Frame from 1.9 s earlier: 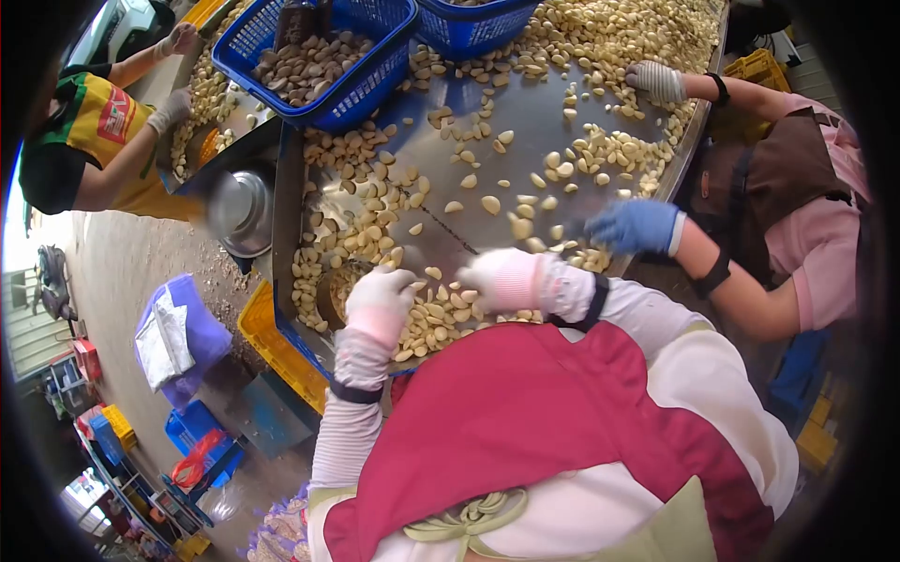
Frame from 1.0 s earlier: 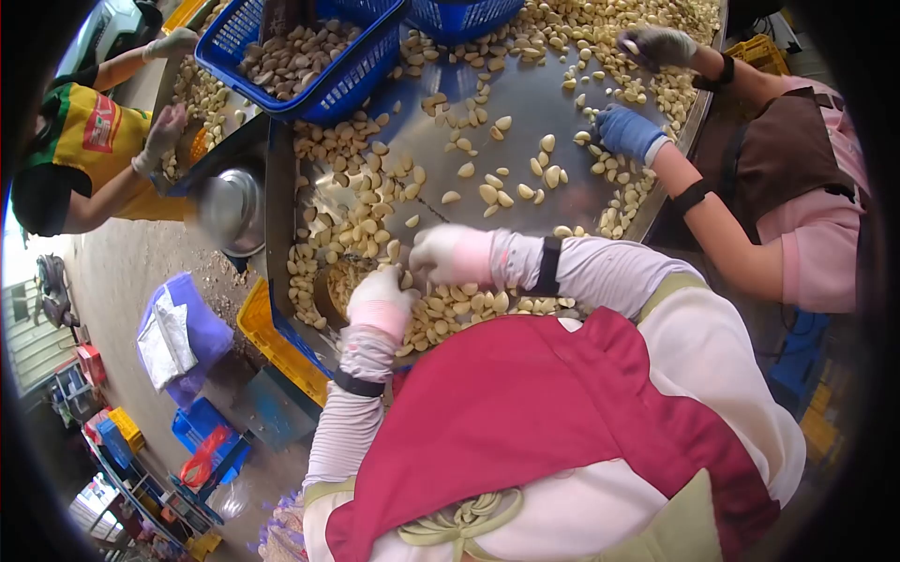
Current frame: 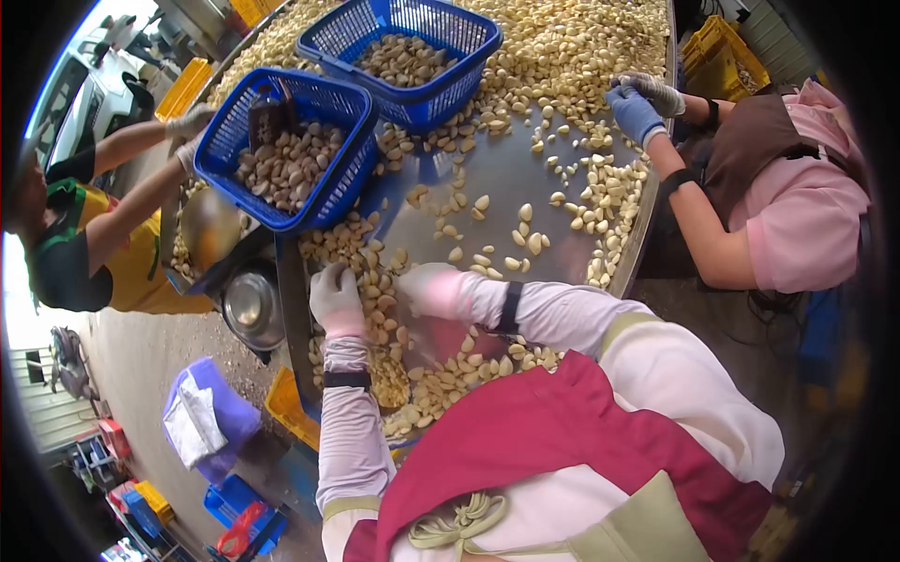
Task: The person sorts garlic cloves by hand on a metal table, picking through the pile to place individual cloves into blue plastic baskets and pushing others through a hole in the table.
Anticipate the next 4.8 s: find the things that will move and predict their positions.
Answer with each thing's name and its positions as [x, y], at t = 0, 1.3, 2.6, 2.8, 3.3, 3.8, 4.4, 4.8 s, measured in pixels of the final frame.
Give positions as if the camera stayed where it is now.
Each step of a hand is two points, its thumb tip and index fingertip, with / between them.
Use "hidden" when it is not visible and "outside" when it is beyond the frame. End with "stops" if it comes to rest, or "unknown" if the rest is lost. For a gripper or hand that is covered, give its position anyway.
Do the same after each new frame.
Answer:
left hand: [347, 271]/[343, 266] [395, 290]/[382, 258] [373, 287]/[358, 264] stops
right hand: [416, 306]/[412, 300] [504, 38]/[510, 26] [489, 249]/[480, 246] [470, 184]/[452, 170] [463, 127]/[459, 120] [479, 194]/[468, 179] [455, 155]/[441, 146] [460, 153]/[454, 147]

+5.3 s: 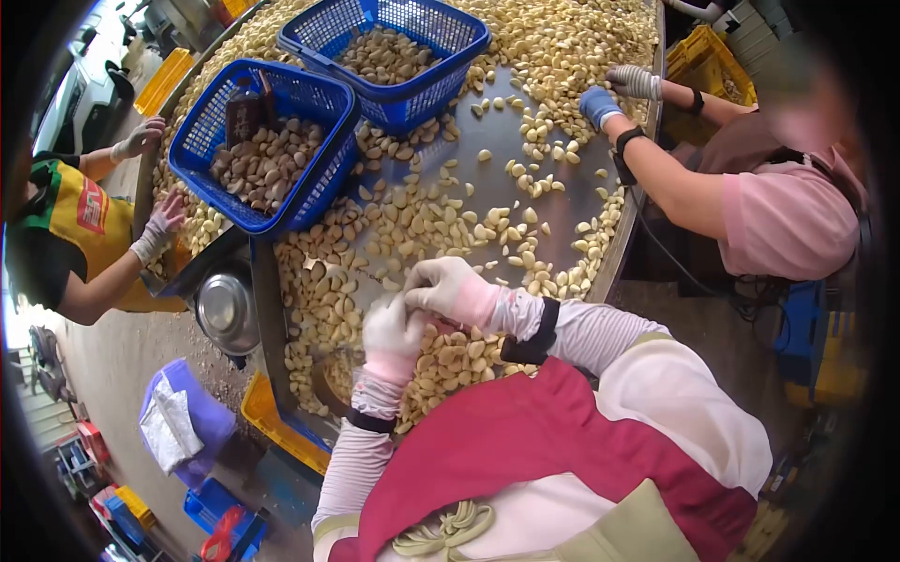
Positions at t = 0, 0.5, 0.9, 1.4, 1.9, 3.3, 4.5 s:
left hand: [412, 305]/[408, 296] [439, 363]/[429, 362] [430, 342]/[429, 330] [421, 329]/[422, 322] [341, 283]/[333, 276] [343, 299]/[314, 287] [343, 297]/[314, 287]
right hand: [411, 296]/[412, 295] [404, 294]/[405, 302] [434, 287]/[423, 275] [423, 245]/[416, 237] [360, 269]/[364, 266] [392, 175]/[384, 163] [510, 228]/[505, 212]

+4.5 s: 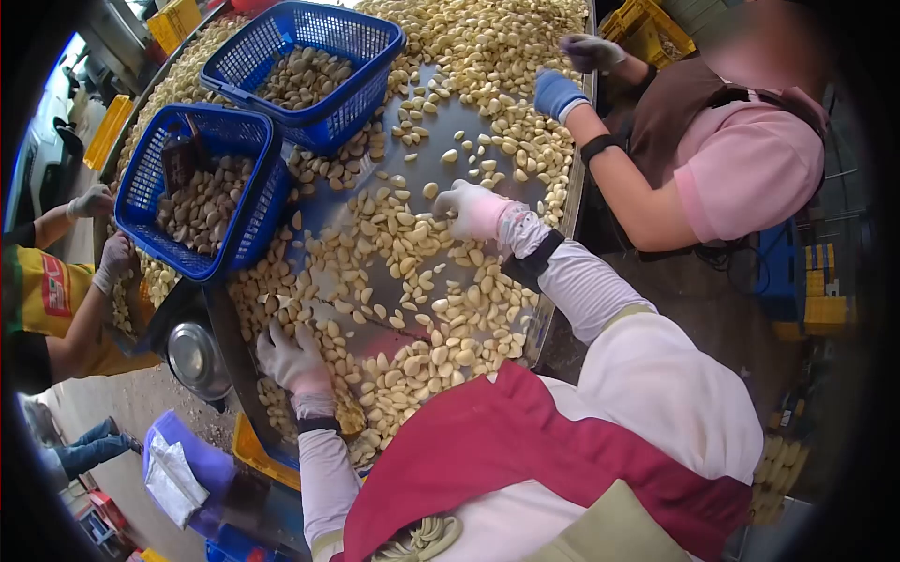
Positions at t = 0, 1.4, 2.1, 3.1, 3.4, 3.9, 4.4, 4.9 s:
left hand: [300, 327]/[271, 320] [361, 304]/[333, 272] stops
right hand: [452, 228]/[446, 212] [412, 241]/[405, 220] [378, 243]/[367, 235] [331, 161]/[325, 143] [334, 208]/[327, 204] [341, 76]/[340, 56] [391, 183]/[381, 179] [373, 198]/[367, 191]

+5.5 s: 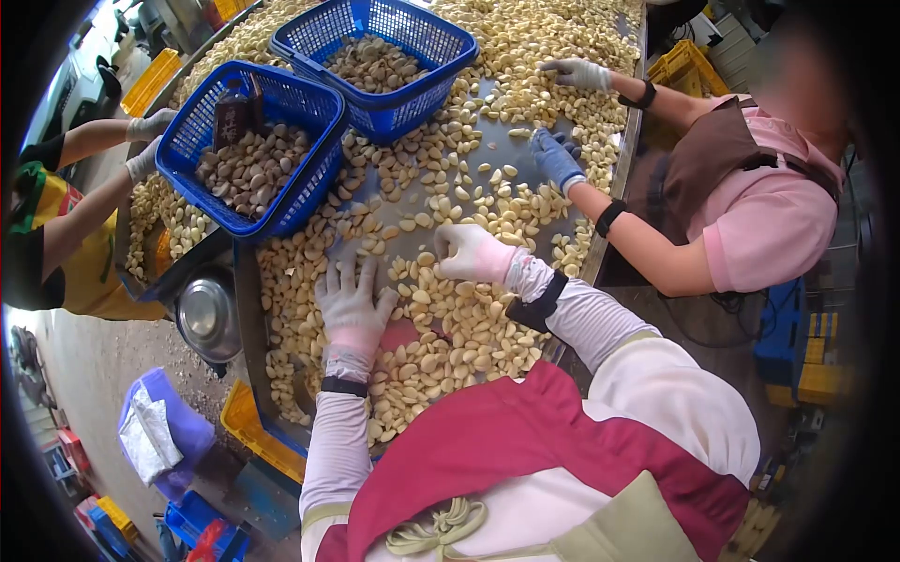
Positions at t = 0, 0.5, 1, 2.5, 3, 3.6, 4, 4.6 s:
pale garlic clove: hidden hidden hidden [382, 301] [426, 306] hidden hidden hidden
pale garlic clove: hidden hidden hidden hidden hidden hidden [436, 319] [396, 333]
left hand: [389, 293]/[370, 260] [389, 293]/[369, 261] [391, 296]/[370, 263] [380, 316]/[375, 300] [418, 325]/[425, 301] [428, 318]/[424, 293] [427, 323]/[433, 312] [385, 311]/[397, 303]
right hand: [444, 264]/[438, 256] [426, 262]/[412, 260] [474, 238]/[450, 216] [386, 315]/[389, 302] [425, 324]/[431, 330] [545, 350]/[552, 355] [452, 324]/[450, 317] [393, 316]/[398, 329]

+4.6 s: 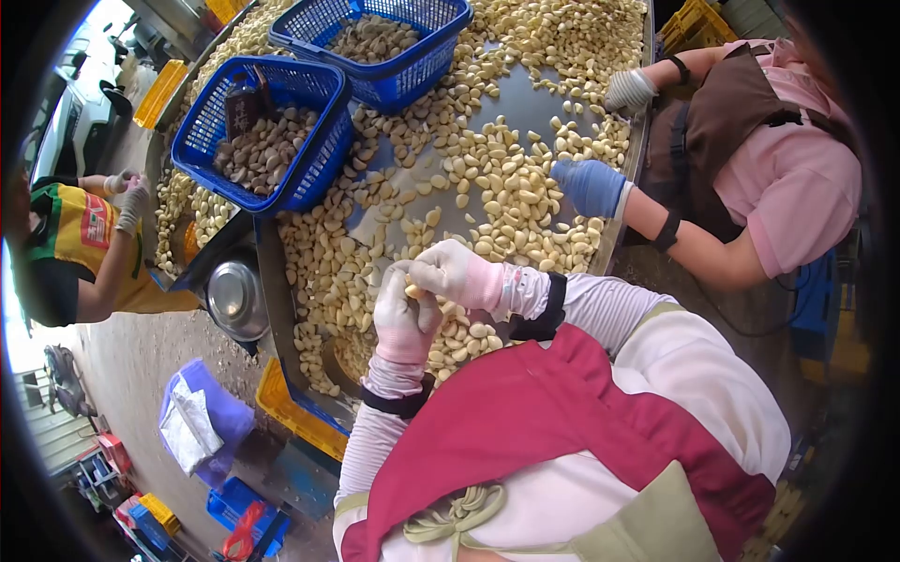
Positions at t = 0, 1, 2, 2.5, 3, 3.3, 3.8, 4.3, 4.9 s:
unpeeled garlic clove: hidden hidden [370, 303] [360, 83] hidden hidden hidden hidden hidden
left hand: [399, 269]/[412, 261] [370, 282]/[365, 278] [343, 267]/[333, 260] [314, 252]/[298, 243] [335, 260]/[304, 242] [358, 300]/[345, 267] [348, 342]/[343, 335] [456, 378]/[440, 366] [352, 295]/[348, 287]
right hand: [407, 273]/[415, 288] [508, 245]/[490, 216] [391, 310]/[388, 310] [359, 124]/[345, 136] [334, 109]/[330, 105] [419, 263]/[372, 209] [382, 361]/[346, 356] [558, 296]/[520, 226] [564, 313]/[561, 295]

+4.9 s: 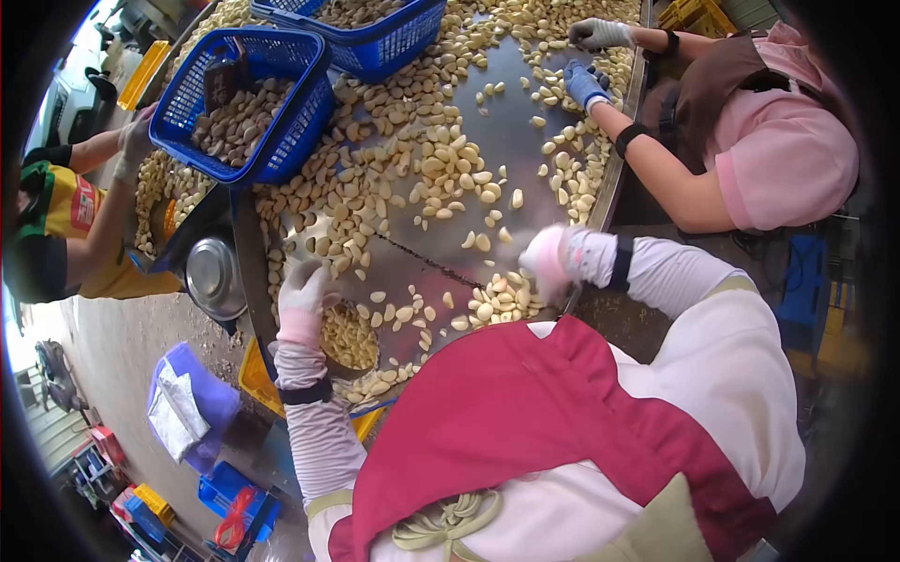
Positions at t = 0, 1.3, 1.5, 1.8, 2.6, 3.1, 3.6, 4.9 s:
pale garlic clove: hidden [383, 281] [403, 270] [366, 213] hidden hidden hidden hidden
left hand: [329, 269]/[326, 261] [390, 285]/[385, 273] [403, 276]/[403, 261] [372, 225]/[370, 205] [369, 172]/[366, 161] [384, 208]/[378, 211] [355, 185]/[342, 171] [335, 224]/[317, 203]
right hand: [551, 289]/[548, 270] [422, 270]/[420, 269] [435, 228]/[427, 230] [457, 196]/[453, 189] [372, 115]/[365, 110] [366, 181]/[353, 173] [356, 147]/[353, 140] [374, 202]/[360, 195]

